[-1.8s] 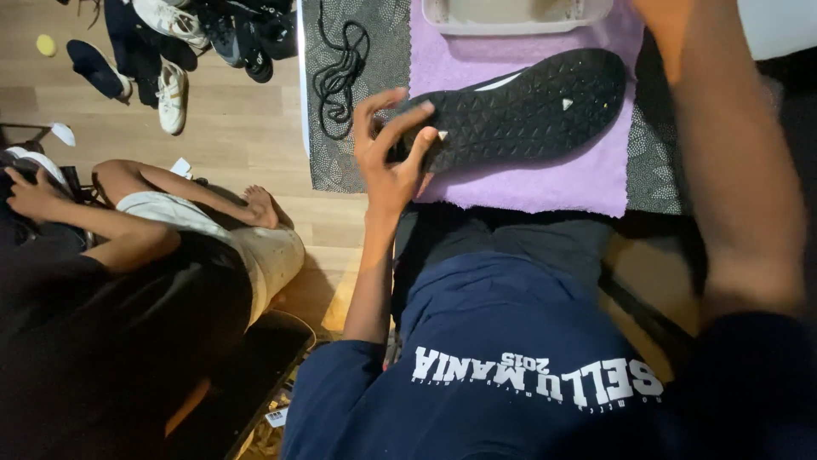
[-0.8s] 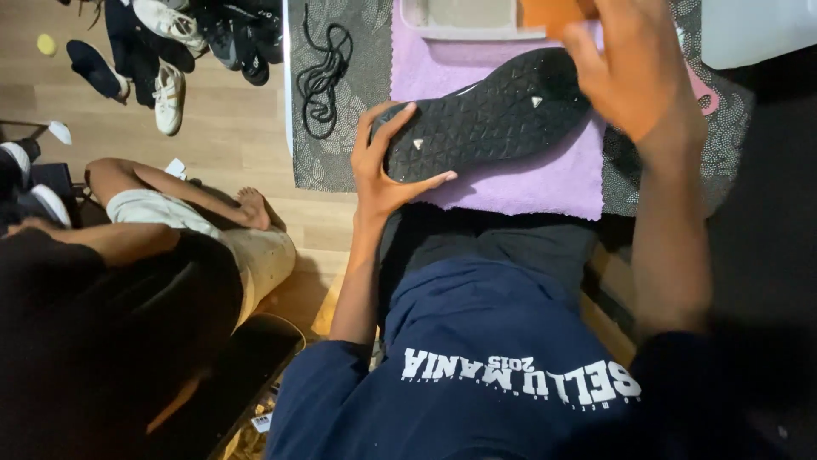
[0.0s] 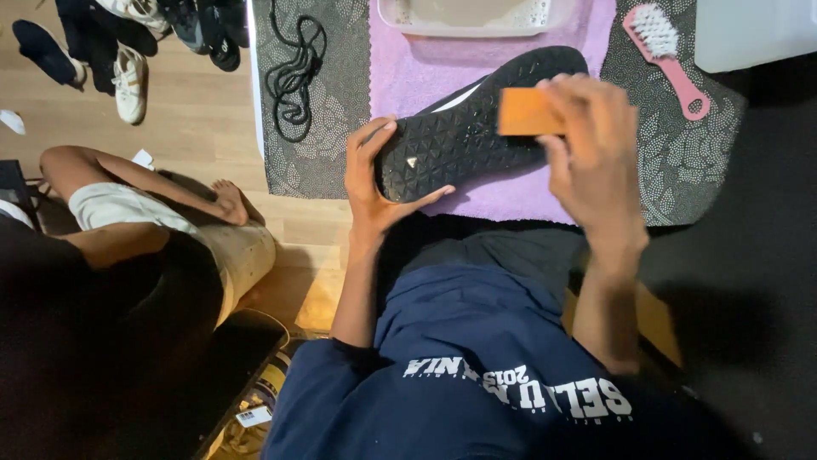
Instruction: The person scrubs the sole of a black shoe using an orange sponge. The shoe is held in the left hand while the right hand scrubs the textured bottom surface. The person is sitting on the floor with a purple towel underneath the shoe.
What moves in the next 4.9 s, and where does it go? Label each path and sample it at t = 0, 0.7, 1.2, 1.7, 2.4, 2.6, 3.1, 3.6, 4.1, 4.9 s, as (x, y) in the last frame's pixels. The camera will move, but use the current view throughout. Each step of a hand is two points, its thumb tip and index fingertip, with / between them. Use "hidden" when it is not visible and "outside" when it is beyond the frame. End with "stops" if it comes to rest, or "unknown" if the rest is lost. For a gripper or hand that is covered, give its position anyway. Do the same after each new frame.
black shoe with triangle-patterned sole: (477, 128) (476, 129) (477, 129) (470, 124) (459, 124) (458, 123) (461, 136) stops
orange scrubbing brush: (546, 111) (557, 111) (571, 112) (543, 130) (548, 84) (501, 114) (467, 127) (459, 131) (470, 120) (562, 93)
left hand: (452, 185)/(393, 129) (451, 188)/(392, 132) (449, 187)/(389, 131) (446, 182)/(385, 135) (438, 182)/(377, 130) (437, 184)/(378, 132) (434, 197)/(382, 144) (429, 198)/(385, 146) (434, 197)/(386, 145) (437, 192)/(386, 142)
right hand: (543, 136)/(538, 88) (509, 140)/(540, 91) (524, 138)/(558, 90) (496, 157)/(533, 107) (496, 118)/(531, 68) (459, 144)/(493, 86) (437, 152)/(462, 100) (423, 164)/(451, 112) (427, 155)/(456, 97) (517, 122)/(545, 74)

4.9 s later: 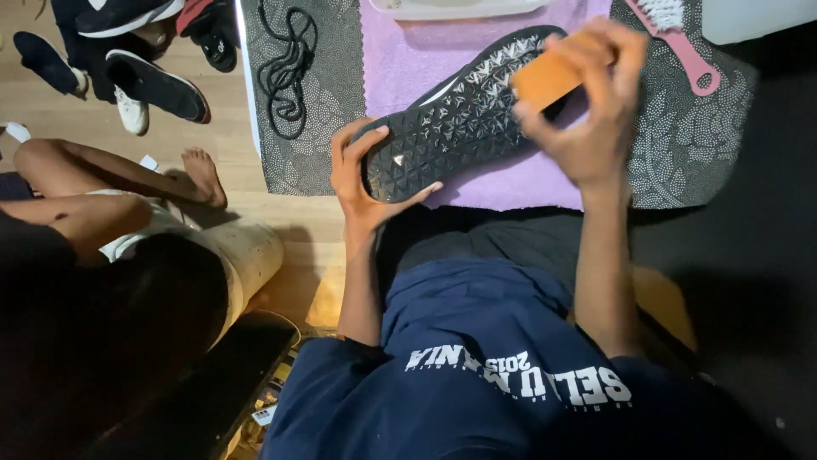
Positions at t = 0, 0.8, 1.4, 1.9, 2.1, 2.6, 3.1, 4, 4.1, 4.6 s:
orange scrubbing brush: (563, 70) (526, 77) (507, 90) (564, 104) (535, 125) (584, 99) (551, 108) (586, 77) (567, 86) (578, 81)
right hand: (517, 103)/(545, 51) (484, 109)/(521, 52) (466, 119)/(513, 66) (511, 133)/(550, 85) (499, 158)/(533, 103) (531, 121)/(568, 87) (510, 136)/(542, 88) (539, 103)/(570, 55) (529, 119)/(556, 71) (530, 115)/(559, 69)

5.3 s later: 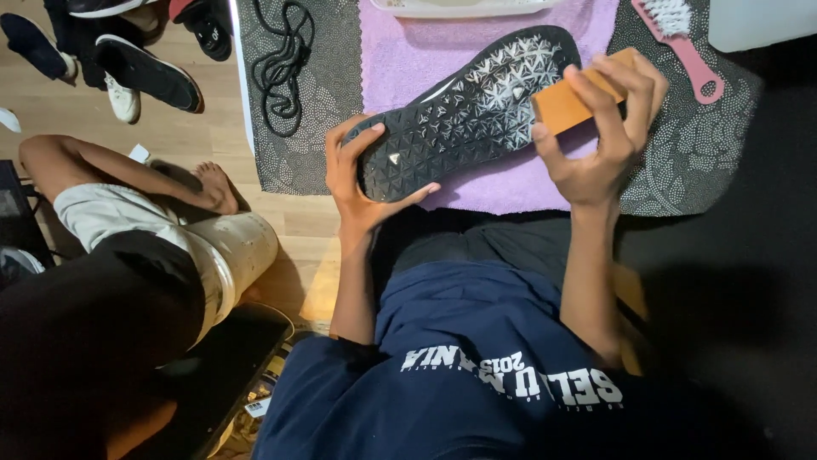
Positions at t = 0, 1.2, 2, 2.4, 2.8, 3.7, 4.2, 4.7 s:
orange scrubbing brush: (586, 93) (564, 98) (540, 109) (571, 84) (566, 95) (562, 138) (553, 141) (586, 99)
left hand: (436, 181)/(376, 129) (436, 183)/(375, 130) (433, 187)/(375, 134) (434, 187)/(371, 134) (430, 195)/(373, 140) (421, 183)/(370, 126) (422, 189)/(372, 125) (424, 184)/(361, 116)
right hand: (538, 125)/(565, 76) (523, 123)/(557, 72) (501, 144)/(532, 88) (523, 103)/(563, 62) (520, 128)/(547, 77) (530, 175)/(556, 117) (522, 173)/(560, 102) (542, 128)/(575, 79)

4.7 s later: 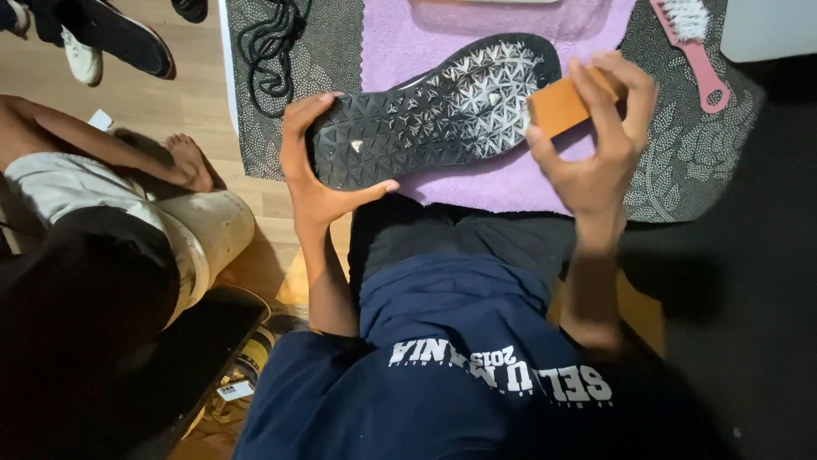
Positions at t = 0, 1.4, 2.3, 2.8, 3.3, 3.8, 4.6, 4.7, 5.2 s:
orange scrubbing brush: (576, 100) (551, 126) (570, 119) (577, 115) (576, 88) (563, 105) (556, 147) (533, 151) (538, 133)
right hand: (528, 128)/(566, 77) (540, 139)/(558, 91) (563, 123)/(588, 83) (572, 117)/(600, 76) (565, 99)/(591, 60) (551, 110)/(581, 65) (542, 156)/(562, 115) (517, 165)/(531, 127) (522, 146)/(535, 107)

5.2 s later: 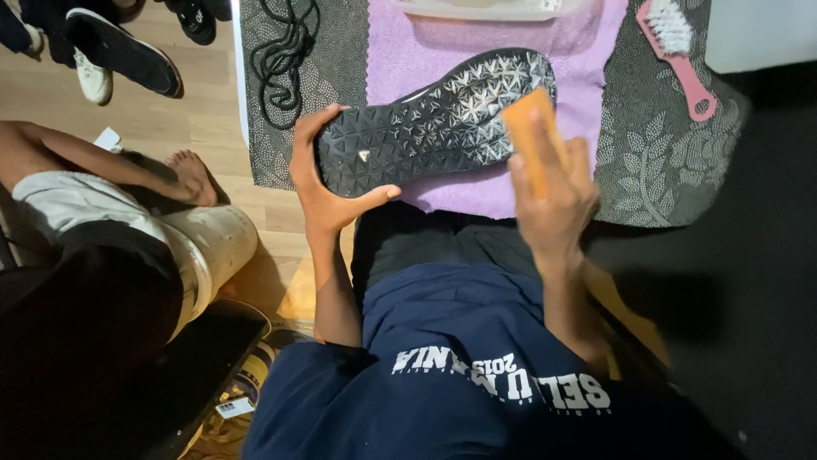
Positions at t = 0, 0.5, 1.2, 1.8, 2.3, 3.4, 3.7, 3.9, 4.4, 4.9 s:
orange scrubbing brush: (536, 142) (540, 157) (547, 171) (558, 113) (539, 118) (560, 89) (529, 107) (550, 103) (500, 117) (549, 95)
right hand: (521, 154)/(533, 117) (525, 168)/(537, 134) (536, 176)/(548, 145) (536, 128)/(553, 96) (526, 128)/(543, 97) (543, 101)/(553, 67) (517, 117)/(529, 79) (536, 109)/(546, 77) (485, 135)/(497, 97) (523, 105)/(538, 68)

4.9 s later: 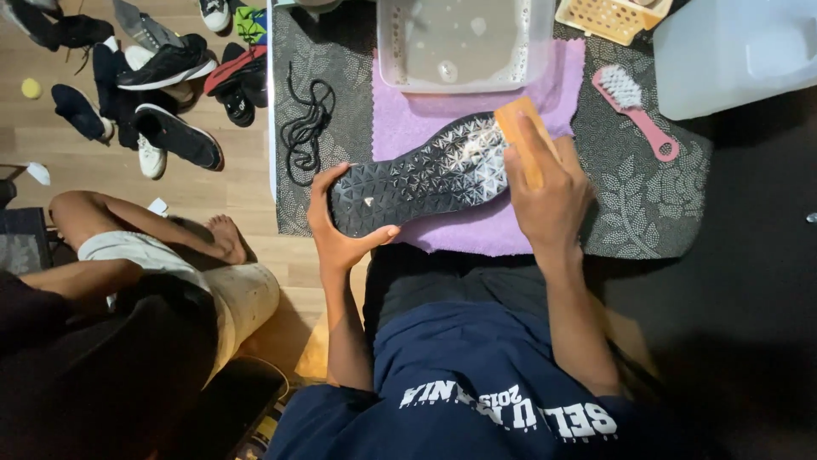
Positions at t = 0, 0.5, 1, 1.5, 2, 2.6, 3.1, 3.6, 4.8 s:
orange scrubbing brush: (527, 142) (488, 160) (516, 134) (471, 164) (508, 141) (510, 162) (521, 156) (521, 152) (465, 150)
left hand: (398, 225)/(340, 164) (398, 226)/(340, 165) (397, 224)/(346, 167) (397, 227)/(340, 166) (396, 228)/(340, 168) (397, 225)/(340, 165) (395, 223)/(338, 164) (396, 224)/(338, 164) (405, 244)/(340, 168)
right hand: (506, 152)/(515, 121) (479, 171)/(482, 141) (493, 147)/(501, 117) (459, 173)/(457, 148) (489, 158)/(492, 129) (492, 175)/(496, 143) (503, 170)/(512, 134) (506, 166)/(514, 130) (445, 167)/(450, 139)

